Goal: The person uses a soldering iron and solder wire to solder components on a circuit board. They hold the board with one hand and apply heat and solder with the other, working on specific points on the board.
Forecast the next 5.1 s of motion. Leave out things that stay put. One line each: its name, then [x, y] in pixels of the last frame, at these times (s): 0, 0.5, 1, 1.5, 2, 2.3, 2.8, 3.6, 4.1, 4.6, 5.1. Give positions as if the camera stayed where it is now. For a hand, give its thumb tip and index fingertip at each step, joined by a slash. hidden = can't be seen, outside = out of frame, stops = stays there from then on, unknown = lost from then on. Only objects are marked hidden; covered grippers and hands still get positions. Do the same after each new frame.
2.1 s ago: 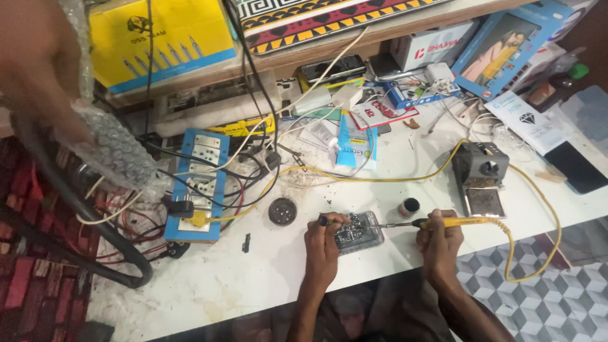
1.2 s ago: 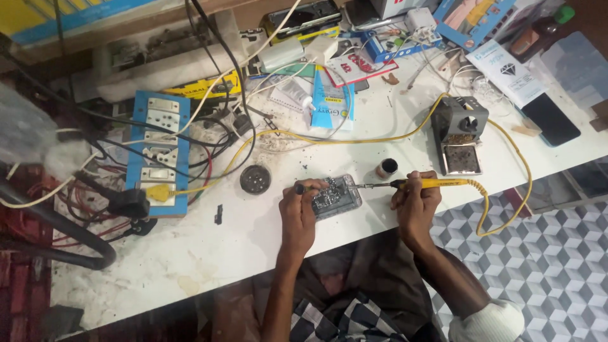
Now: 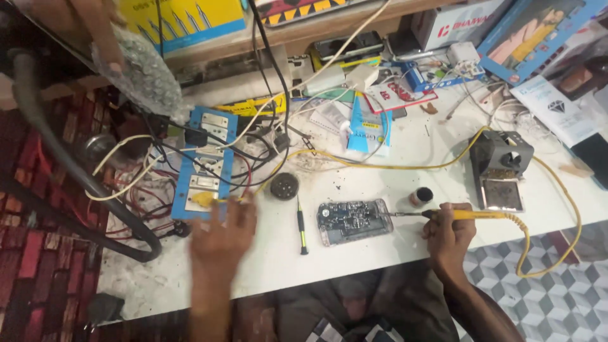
blue power strip box: [205, 164] [205, 164] [205, 164] [205, 164] [205, 164] [205, 164] [223, 166] [232, 165] [231, 166] [229, 165] [224, 163]
left hand: [237, 212]/[247, 193] [183, 158]/[208, 135] [171, 160]/[184, 141] [181, 152]/[195, 138] [184, 154]/[185, 152] [187, 168]/[188, 164] [183, 209]/[197, 189] [204, 240]/[183, 230] [243, 225]/[200, 206] [243, 215]/[214, 197] [218, 206]/[193, 199]
right hand: [446, 206]/[444, 211] [449, 205]/[446, 211] [449, 203]/[446, 210] [449, 203]/[446, 210] [449, 202]/[446, 210] [447, 202]/[446, 209] [449, 200]/[445, 209] [458, 200]/[453, 207] stops

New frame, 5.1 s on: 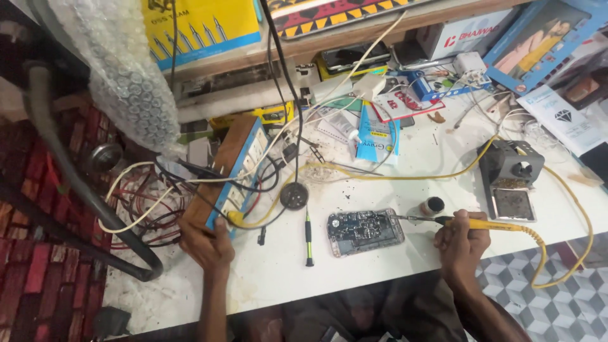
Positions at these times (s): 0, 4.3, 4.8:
yellow soldering iron: [467, 223] [483, 234] [478, 232]
right hand: [464, 212]/[459, 219] [472, 221]/[467, 227] [469, 221]/[465, 227]

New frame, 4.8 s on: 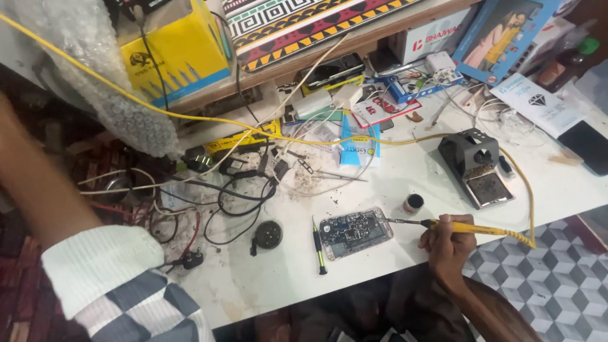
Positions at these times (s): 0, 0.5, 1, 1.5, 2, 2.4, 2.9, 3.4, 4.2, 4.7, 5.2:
yellow soldering iron: [456, 226] [453, 226] [444, 227] stops
green and black screwdriver: [318, 246] [318, 246] [318, 246] [318, 246] [318, 246] [318, 246] [318, 246] [318, 246] [301, 222] [318, 216] [323, 218]
right hand: [446, 217]/[444, 222] [446, 217]/[442, 220] [432, 217]/[431, 222] [425, 219]/[427, 221] stops

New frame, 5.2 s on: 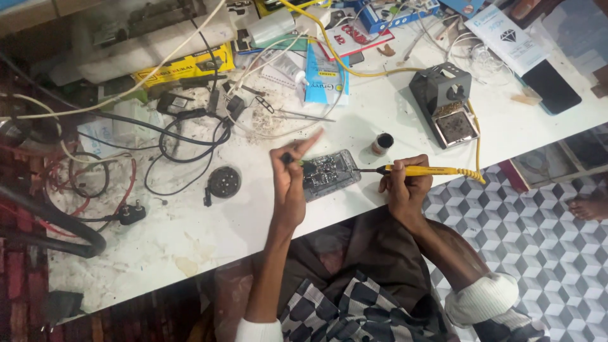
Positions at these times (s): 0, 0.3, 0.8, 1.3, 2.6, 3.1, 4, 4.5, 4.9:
yellow soldering iron: [414, 170] [414, 172] [415, 172] [417, 169] [428, 173] [427, 170] [433, 159] [437, 162] [431, 165]
green and black screwdriver: [293, 161] [286, 180] [292, 158] [289, 163] [309, 171] [298, 169] stops
left hand: [295, 161]/[297, 160] [290, 175]/[295, 180] [300, 156]/[301, 151] [297, 161]/[300, 160] [309, 164]/[317, 160] [309, 164]/[316, 160] [308, 163]/[314, 164] [304, 164]/[310, 164] [304, 165]/[309, 165]
right hand: [399, 163]/[402, 164] [400, 163]/[401, 166] [398, 163]/[401, 166] [402, 160]/[403, 164] [420, 159]/[417, 164] [417, 161]/[416, 164] [425, 149]/[420, 158] [433, 152]/[429, 158] [428, 157]/[423, 161]

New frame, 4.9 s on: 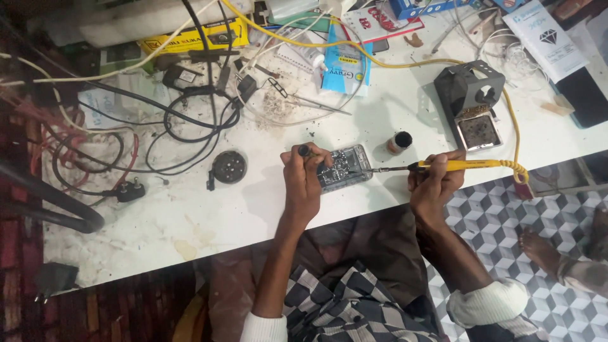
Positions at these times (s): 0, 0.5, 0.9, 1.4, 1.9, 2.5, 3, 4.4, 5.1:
yellow soldering iron: [447, 165] [444, 162] [445, 161] [444, 159] [444, 157] [442, 154] [438, 155] stops
right hand: [446, 157]/[439, 159] [440, 151]/[436, 157] [440, 149]/[435, 157] [439, 148]/[433, 155] [438, 146]/[430, 153] [438, 143]/[428, 152] [432, 143]/[425, 152] [424, 145]/[419, 155] [421, 143]/[416, 153]

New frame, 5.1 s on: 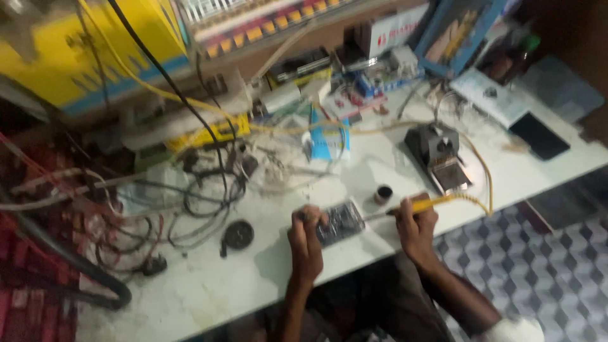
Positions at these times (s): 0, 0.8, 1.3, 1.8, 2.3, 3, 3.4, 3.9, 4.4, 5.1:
left hand: [310, 219]/[318, 216] [303, 222]/[297, 202] [304, 222]/[301, 204] [306, 217]/[305, 203] [300, 219]/[295, 204] [307, 224]/[304, 211] [302, 221]/[300, 206] [304, 222]/[300, 208] [307, 223]/[305, 212] [302, 226]/[299, 216]

